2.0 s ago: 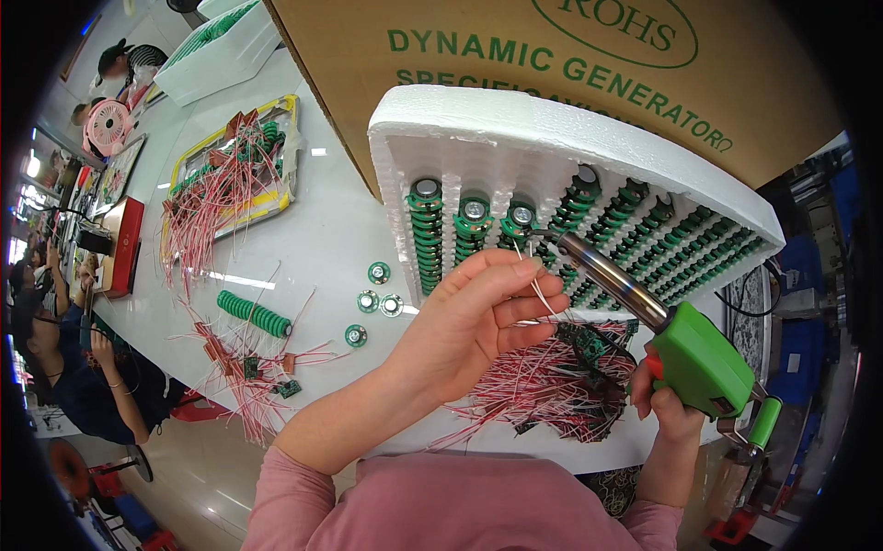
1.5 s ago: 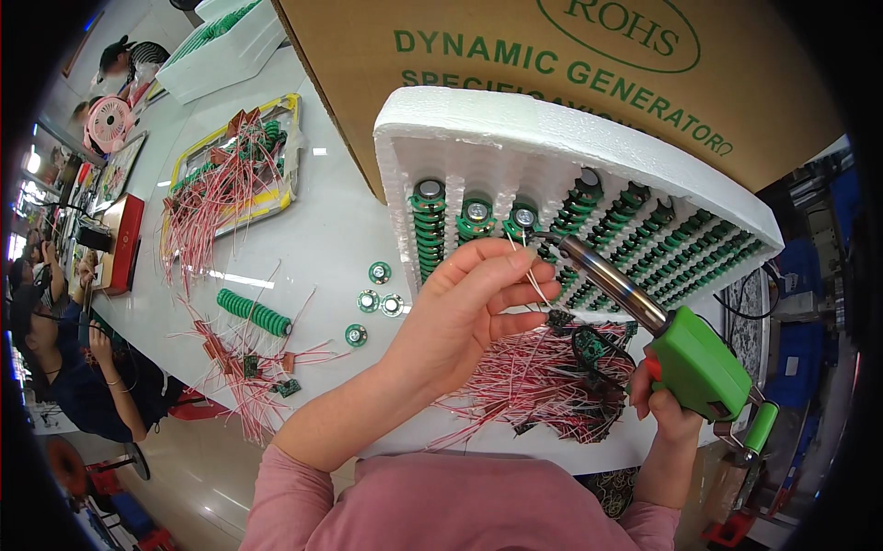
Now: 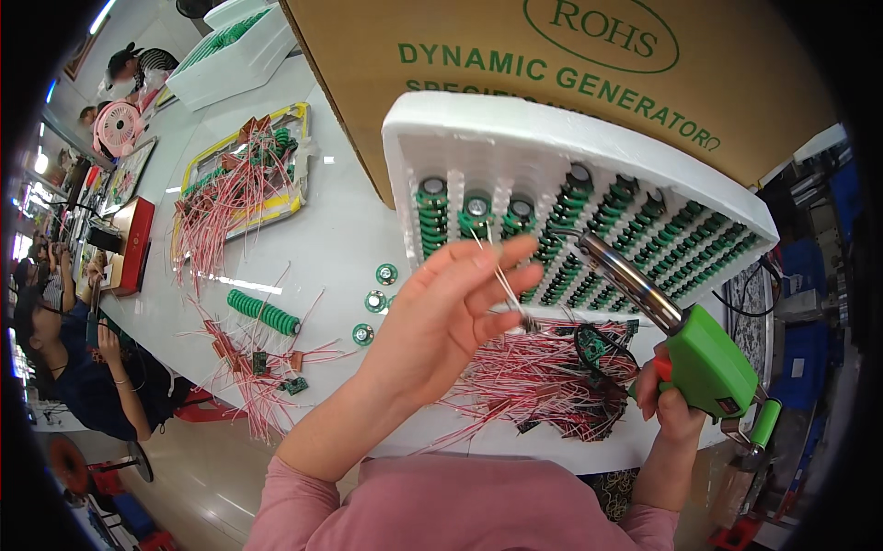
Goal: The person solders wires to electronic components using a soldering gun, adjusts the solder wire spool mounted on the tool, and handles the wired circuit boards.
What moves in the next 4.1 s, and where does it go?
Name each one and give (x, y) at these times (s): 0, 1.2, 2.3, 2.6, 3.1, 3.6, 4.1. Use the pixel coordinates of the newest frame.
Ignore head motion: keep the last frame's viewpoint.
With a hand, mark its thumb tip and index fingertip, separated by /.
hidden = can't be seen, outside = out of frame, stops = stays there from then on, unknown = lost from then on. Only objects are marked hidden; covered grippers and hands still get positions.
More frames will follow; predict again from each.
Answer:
green soldering gun: (708, 361) (706, 369) (699, 346) (698, 345) (693, 342) (692, 341) (685, 351)
small circuit board with wires: (527, 320) (511, 316) (543, 310) stops
left hand: (480, 250)/(493, 249) (500, 287)/(498, 279) (521, 242)/(526, 242) (521, 242)/(523, 243) (523, 243)/(525, 241) (521, 245)/(522, 245) (521, 248)/(523, 249)
right hand: (669, 399)/(658, 338) (662, 403)/(658, 337) (660, 385)/(653, 323) (655, 387)/(648, 327) (649, 382)/(644, 323) (650, 380)/(643, 322) (631, 381)/(636, 344)

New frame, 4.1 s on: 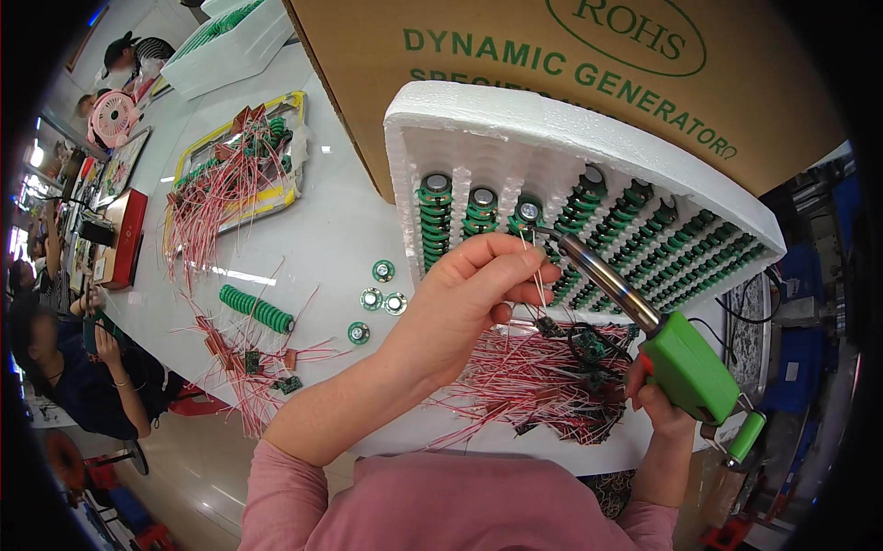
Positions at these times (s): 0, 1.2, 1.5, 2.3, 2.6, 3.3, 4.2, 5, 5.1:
green soldering gun: (687, 362) (696, 368) (695, 363) (690, 361) (691, 365) (688, 368) (693, 382) (712, 395) (708, 373)
small circuit board with wires: (546, 324) (542, 327) (540, 319) (529, 337) (528, 341) (526, 341) (540, 334) (503, 345) (508, 329)
left hand: (528, 256)/(530, 257) (525, 258)/(526, 257) (524, 251)/(526, 252) (515, 258)/(522, 269) (517, 263)/(523, 274) (512, 265)/(522, 274) (523, 266)/(528, 269) (484, 293)/(499, 286) (495, 279)/(505, 275)
right hand: (631, 389)/(638, 353) (646, 398)/(649, 345) (648, 393)/(652, 342) (654, 392)/(654, 340) (654, 395)/(653, 342) (640, 394)/(642, 367) (635, 410)/(649, 366) (657, 421)/(655, 399) (645, 406)/(652, 373)

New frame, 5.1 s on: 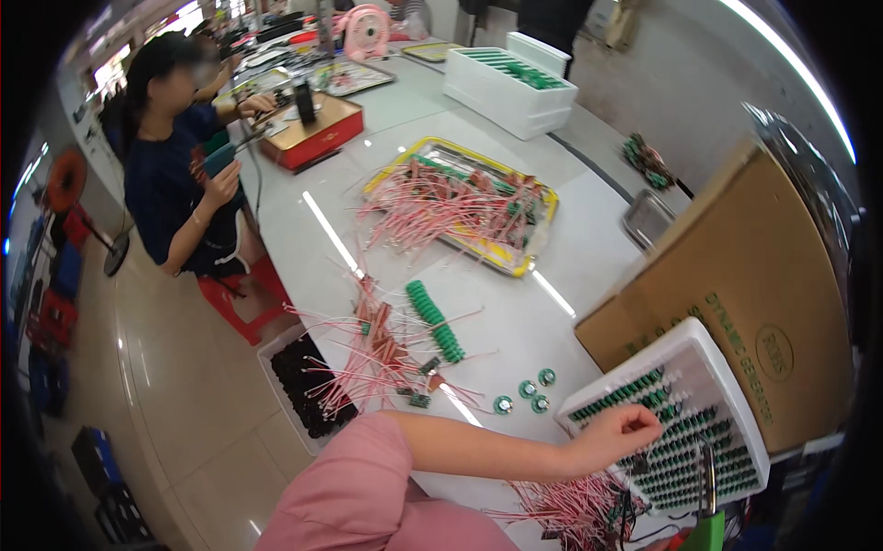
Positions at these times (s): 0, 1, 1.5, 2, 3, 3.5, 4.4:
green soldering gun: (708, 533) (734, 518) (695, 530) outside outside outside (702, 550)
left hand: (657, 432)/(655, 432) (660, 440)/(662, 438) (658, 435)/(661, 437) (663, 435)/(666, 432) (660, 424)/(662, 412) (672, 429)/(675, 412) (660, 430)/(662, 432)
right hand: (667, 542)/(675, 527) outside outside outside/(668, 546) outside outside outside/(681, 525)

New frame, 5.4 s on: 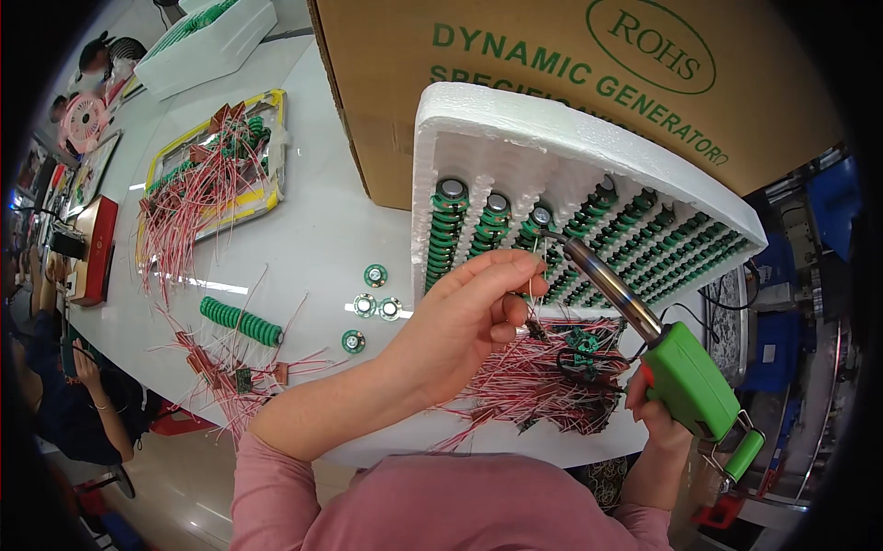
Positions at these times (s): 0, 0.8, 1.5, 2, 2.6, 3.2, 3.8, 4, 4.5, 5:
green soldering gun: (687, 377) (686, 374) (690, 369) (688, 369) (687, 370) (696, 372) (702, 382) (713, 400) (729, 413) (728, 414)
small circuit board with wires: (535, 326) (534, 327) (532, 328) (533, 326) (532, 328) (534, 326) (549, 324) (550, 325) (547, 333) (562, 332)
left hand: (522, 264)/(530, 268) (525, 261)/(531, 269) (525, 257)/(533, 261) (523, 259)/(531, 262) (525, 258)/(531, 262) (524, 257)/(533, 263) (526, 259)/(533, 263) (540, 260)/(544, 259) (550, 257)/(552, 258) (565, 261)/(564, 261)
right hand: (635, 411)/(646, 361) (639, 409)/(643, 357) (641, 407)/(648, 351) (639, 409)/(647, 352) (634, 408)/(646, 355) (647, 412)/(649, 349) (656, 419)/(660, 356) (671, 435)/(668, 380) (702, 443)/(689, 388) (699, 445)/(688, 391)

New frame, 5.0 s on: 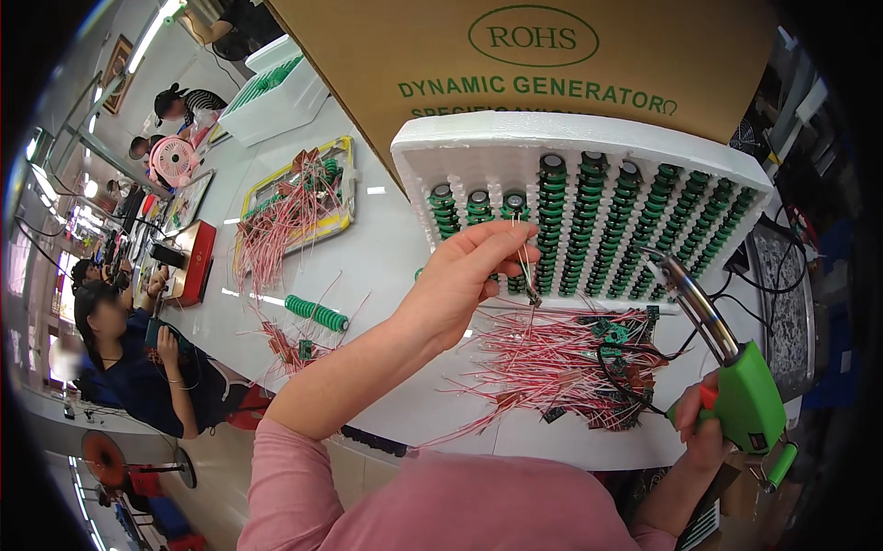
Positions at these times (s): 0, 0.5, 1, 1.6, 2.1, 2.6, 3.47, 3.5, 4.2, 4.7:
green soldering gun: (749, 395) (745, 397) (737, 389) (726, 388) (471, 421) (370, 323) (388, 342) (383, 339) (366, 365) (380, 369)
small circuit board with wires: (533, 293) (525, 320) (304, 416) hidden hidden hidden hidden hidden hidden hidden
round green mini speaker: (515, 202) (518, 222) (287, 339) hidden hidden hidden hidden hidden hidden hidden
left hand: (518, 229)/(531, 235) (520, 260)/(532, 260) (285, 371)/(302, 369) (329, 361)/(316, 353) (490, 483)/(508, 444) (456, 412)/(465, 360) (467, 410)/(461, 362) (467, 407)/(461, 362) (410, 442)/(405, 383) (418, 446)/(418, 390)
right hand: (711, 430)/(704, 370) (708, 431)/(701, 377) (708, 431)/(700, 355) (698, 429)/(693, 368) (446, 474)/(437, 425) (771, 310)/(777, 292) unknown

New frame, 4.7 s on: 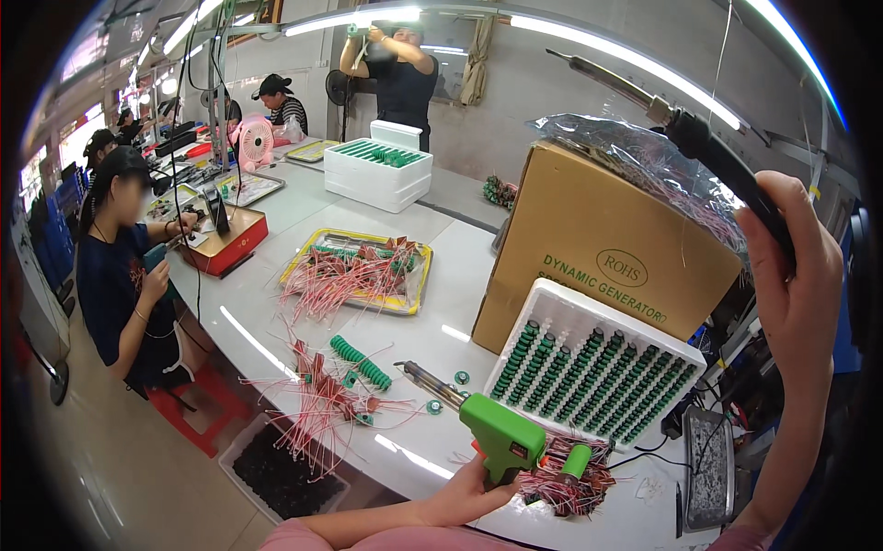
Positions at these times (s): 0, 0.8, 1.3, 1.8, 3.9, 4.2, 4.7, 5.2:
green soldering gun: (501, 430) (509, 429) (514, 433) (493, 397) (513, 409) (473, 379) (492, 361) (475, 329)
black soldering iron: (715, 154) (717, 194) (739, 221) (752, 235) hidden (765, 407) (786, 432) (753, 436)
left hand: (520, 485)/(520, 451) (527, 486)/(524, 453) (528, 485)/(526, 460) (528, 467)/(537, 421) (504, 474)/(506, 460) (508, 450)/(506, 438) (515, 440)/(517, 413) (502, 408)/(498, 373)
right hand: (752, 212)/(757, 182) (749, 248)/(754, 222) (761, 271)/(766, 237) (804, 390)/(817, 369) (767, 412)/(776, 395) (763, 429)/(772, 421) (778, 456)/(786, 447) (750, 453)/(757, 446)

